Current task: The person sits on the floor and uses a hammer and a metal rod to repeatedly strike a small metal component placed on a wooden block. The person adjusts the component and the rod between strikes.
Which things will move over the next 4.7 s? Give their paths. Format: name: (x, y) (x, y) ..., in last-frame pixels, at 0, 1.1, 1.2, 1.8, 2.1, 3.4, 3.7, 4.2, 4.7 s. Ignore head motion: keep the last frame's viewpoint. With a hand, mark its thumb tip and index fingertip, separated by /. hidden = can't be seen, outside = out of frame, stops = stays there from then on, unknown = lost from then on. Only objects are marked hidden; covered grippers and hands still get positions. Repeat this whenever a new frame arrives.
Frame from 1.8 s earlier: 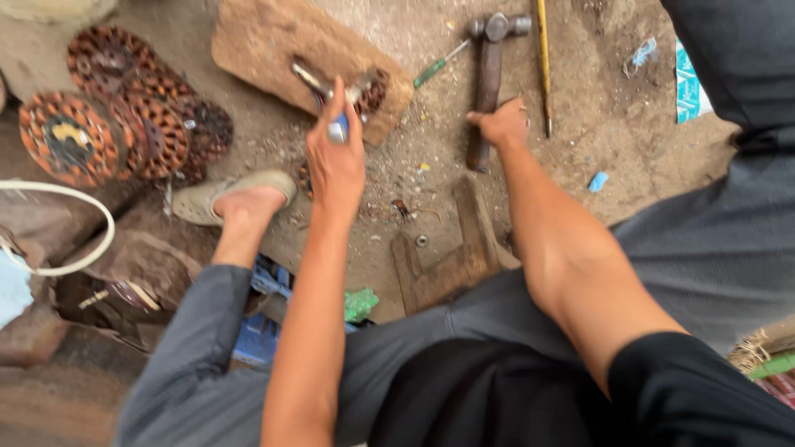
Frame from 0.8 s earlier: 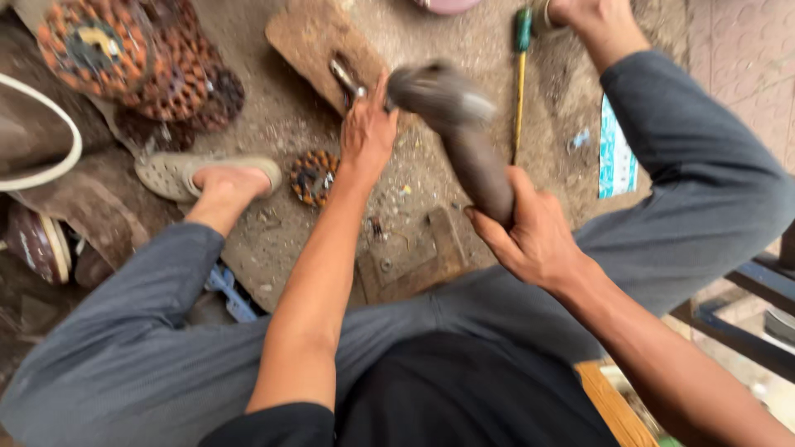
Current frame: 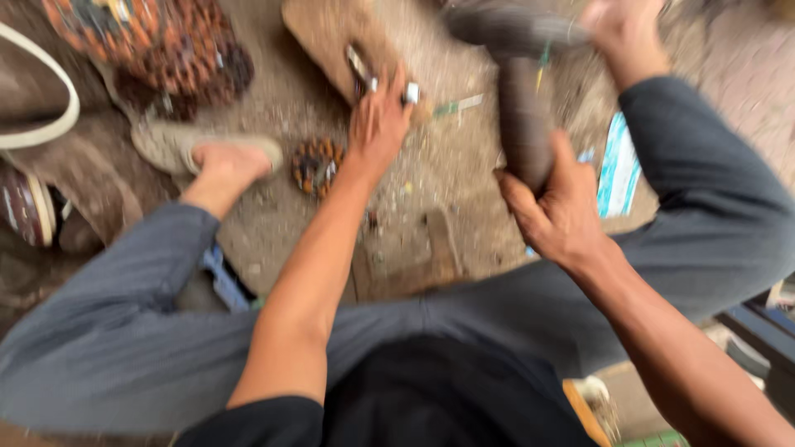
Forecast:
ball-peen hammer with wooden handle: (522, 102) (530, 124) (519, 115) (509, 108) (424, 172) stops
flat metal chisel with blue grip: (410, 93) (389, 98) (389, 98) (389, 98) (389, 98) (414, 120) (417, 111) (439, 119) (406, 113)
motor stator with steel shaft: (374, 84) (372, 102) (370, 102) (385, 95) (394, 102) (388, 91) (392, 89) stops
left hand: (414, 107)/(399, 62) (345, 117)/(338, 93) (346, 124)/(339, 105) (353, 83)/(354, 81) (362, 62)/(376, 80) (359, 117)/(357, 98) (367, 115)/(363, 93) (377, 111)/(370, 91) (375, 110)/(370, 92)
right hand: (489, 168)/(509, 149) (502, 164)/(512, 160) (493, 165)/(506, 153) (495, 136)/(519, 131) (409, 150)/(433, 105) (425, 125)/(421, 110) (436, 116)/(429, 102) (456, 118)/(453, 102) (419, 111)/(413, 102)

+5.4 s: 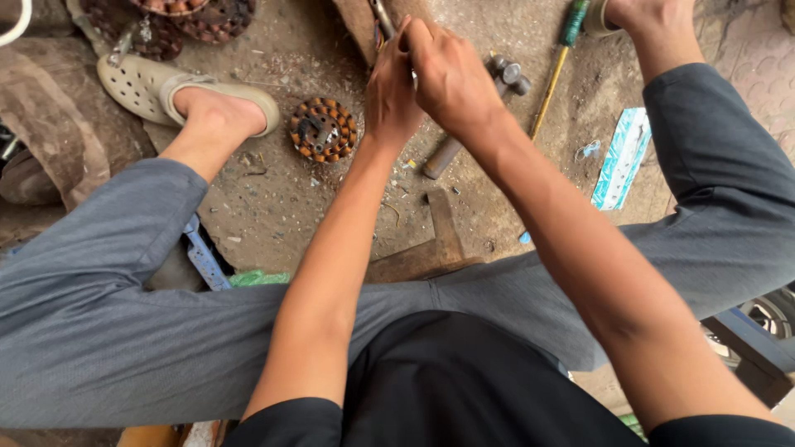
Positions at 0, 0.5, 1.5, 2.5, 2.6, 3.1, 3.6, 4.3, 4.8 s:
ball-peen hammer with wooden handle: (447, 151) (447, 151) (491, 121) (468, 113) (494, 106) (528, 104) (493, 120) (480, 112) (480, 112)
flat metal chisel with blue grip: (414, 75) (395, 76) (412, 72) (418, 67) (419, 66) (431, 40) (384, 10) (472, 98) (436, 82)
motor stator with steel shaft: (386, 27) (401, 25) (417, 43) (387, 35) (397, 33) (422, 31) (422, 31) (422, 31) (411, 56)
left hand: (431, 61)/(402, 19) (415, 80)/(401, 56) (421, 86)/(404, 43) (428, 79)/(405, 37) (428, 78)/(407, 39) (451, 39)/(424, 45) outside (381, 107)/(371, 73) (394, 89)/(393, 64)
right hand: (413, 53)/(417, 44) (408, 74)/(420, 33) (505, 171)/(498, 183) (492, 158)/(495, 177) (505, 151)/(499, 167) (513, 92)/(500, 115) (457, 127)/(477, 144) (464, 120)/(464, 108) (450, 90)/(446, 93)

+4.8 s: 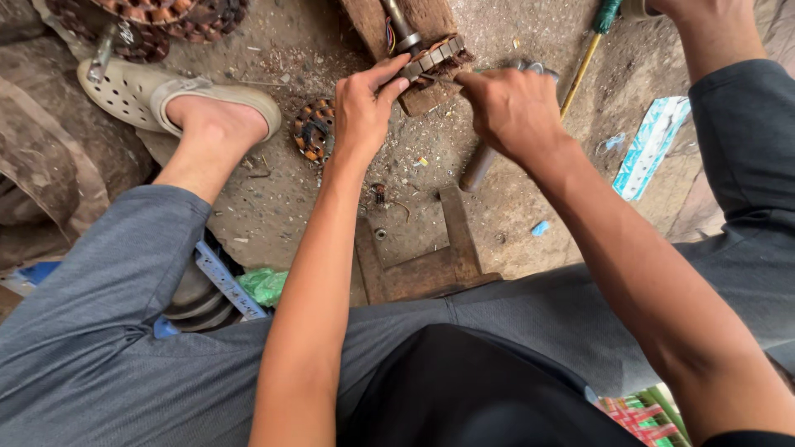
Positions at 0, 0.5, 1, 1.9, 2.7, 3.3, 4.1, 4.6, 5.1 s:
flat metal chisel with blue grip: (455, 81) (419, 97) (451, 101) (434, 91) (430, 69) (426, 59) (423, 61) (419, 70) (416, 78)
motor stator with steel shaft: (429, 60) (429, 55) (430, 53) (430, 55) (429, 51) (428, 45) (434, 50) (434, 40) (447, 52)
left hand: (404, 81)/(404, 51) (412, 71)/(411, 45) (401, 66)/(403, 23) (389, 69)/(393, 29) (391, 61)/(402, 23) (409, 67)/(397, 9) (414, 76)/(401, 7) (406, 62)/(420, 0) (420, 57)/(419, 19)
right hand: (468, 85)/(464, 85) (419, 115)/(416, 124) (453, 119)/(456, 103) (445, 99)/(433, 83) (443, 79)/(436, 76) (446, 62)/(435, 44) (446, 56)/(434, 60) (425, 16)/(425, 73) (495, 100)/(504, 110)

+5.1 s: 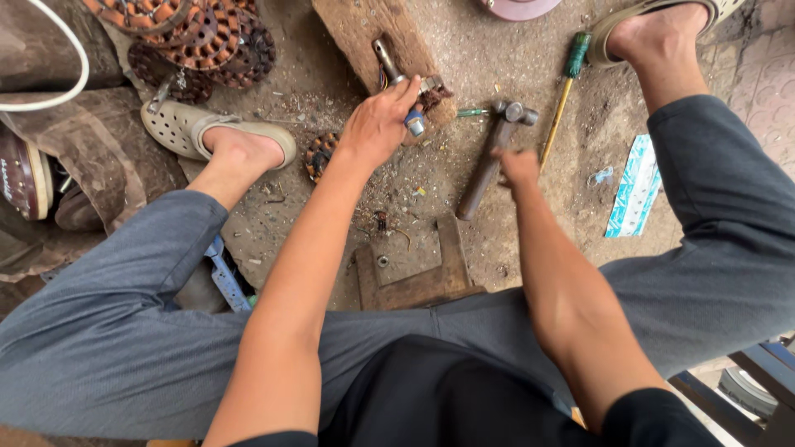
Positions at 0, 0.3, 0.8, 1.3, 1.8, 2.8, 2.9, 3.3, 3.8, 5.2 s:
ball-peen hammer with wooden handle: (488, 159) (495, 144) (527, 142) (435, 214) (493, 174) (531, 112) (533, 119) (531, 142) (492, 184) (492, 184)
flat metal chisel with blue grip: (414, 122) (408, 128) (412, 105) (419, 99) (417, 98) (419, 91) (410, 81) (403, 62) (457, 184) (439, 79)
left hand: (416, 105)/(415, 76) (415, 111)/(414, 82) (404, 110)/(419, 73) (407, 101)/(422, 71) (412, 108)/(423, 70) (420, 101)/(417, 91) (418, 99)/(411, 91) (412, 71)/(403, 68) (454, 182)/(452, 161) (406, 103)/(400, 86)
right hand: (489, 143)/(499, 153) (474, 152)/(487, 171) (510, 175)/(521, 173) (498, 199)/(521, 161) (504, 174)/(528, 143) (536, 149)/(548, 148) (527, 141)/(537, 146) (512, 158)/(534, 157) (464, 143)/(445, 156) (461, 97)/(461, 86)

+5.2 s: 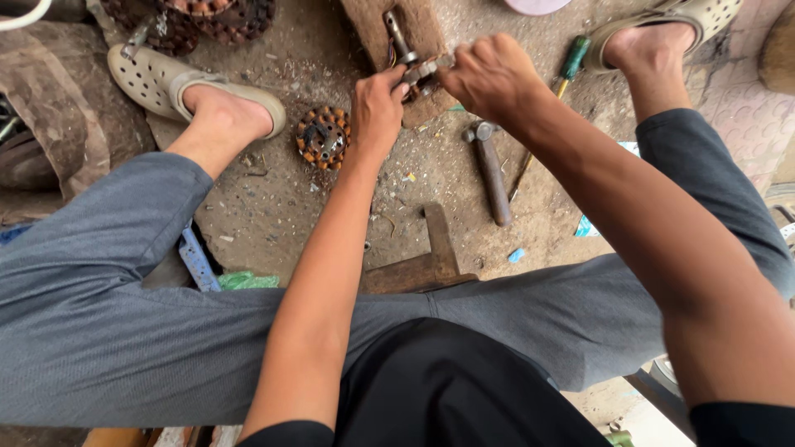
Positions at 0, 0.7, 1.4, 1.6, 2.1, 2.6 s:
flat metal chisel with blue grip: (442, 65) (459, 122) (422, 128) (429, 122) hidden hidden
left hand: (406, 85)/(402, 66) (389, 91)/(385, 71) (380, 97)/(377, 73) (386, 95)/(385, 72) (397, 91)/(394, 62) (396, 79)/(402, 63)
right hand: (462, 86)/(463, 75) (464, 137)/(469, 131) (432, 128)/(415, 130) (440, 119)/(423, 126) (401, 87)/(400, 100) (439, 72)/(425, 82)

